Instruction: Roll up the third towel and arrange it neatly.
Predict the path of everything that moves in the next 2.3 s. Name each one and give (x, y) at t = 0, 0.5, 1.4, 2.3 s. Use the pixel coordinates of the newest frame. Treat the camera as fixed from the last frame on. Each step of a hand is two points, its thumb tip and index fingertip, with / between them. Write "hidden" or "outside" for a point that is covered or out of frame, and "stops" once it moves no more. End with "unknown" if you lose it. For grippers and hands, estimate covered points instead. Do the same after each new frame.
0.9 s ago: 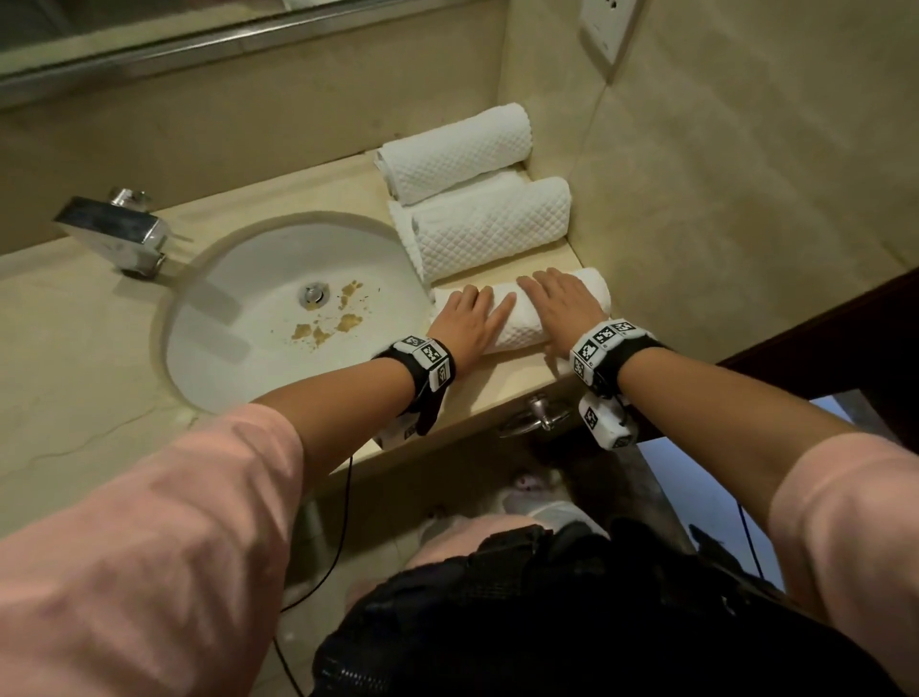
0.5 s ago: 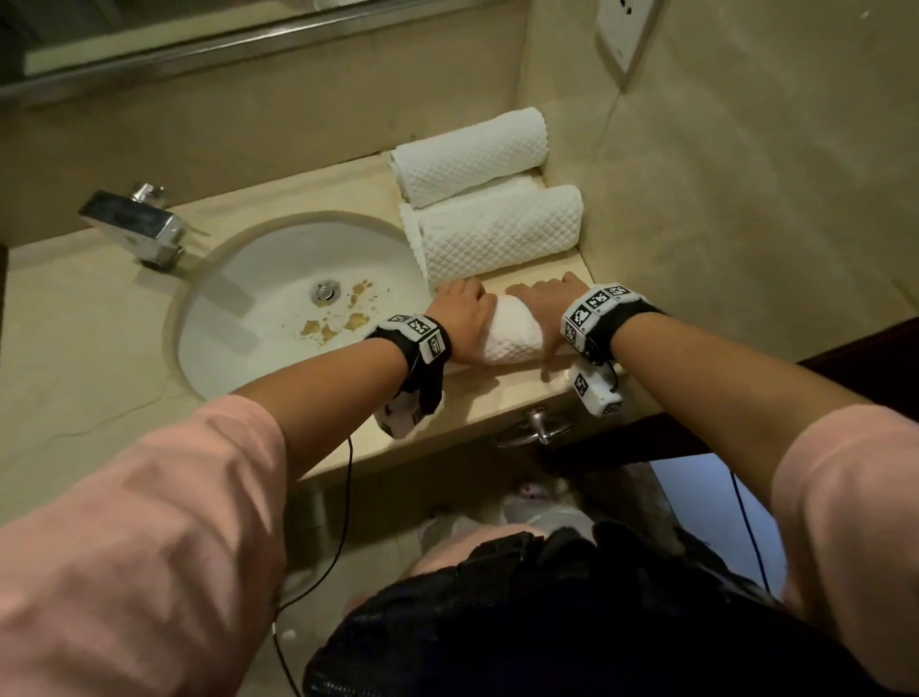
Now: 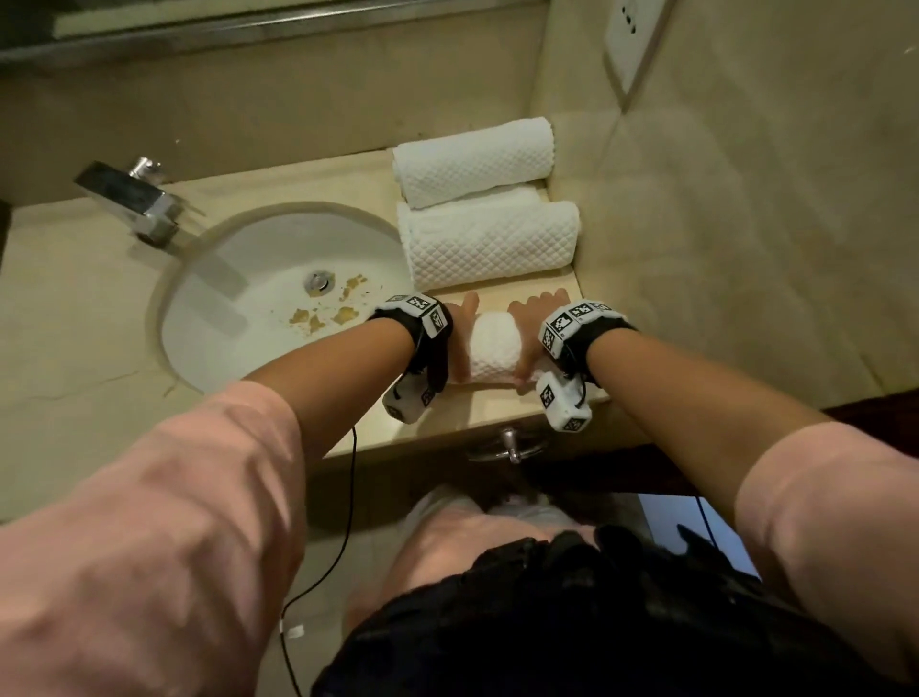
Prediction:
white quilted rolled towel: (495, 346) (494, 339) (490, 264) (500, 250)
white quilted rolled towel: (492, 241) (492, 241) (486, 193) (478, 190)
left hand: (464, 383)/(477, 303) (470, 370)/(473, 303) (448, 216)/(464, 191) (475, 262)/(475, 224)
right hand: (510, 391)/(517, 327) (514, 371)/(524, 328) (508, 288)/(507, 237) (506, 287)/(544, 214)

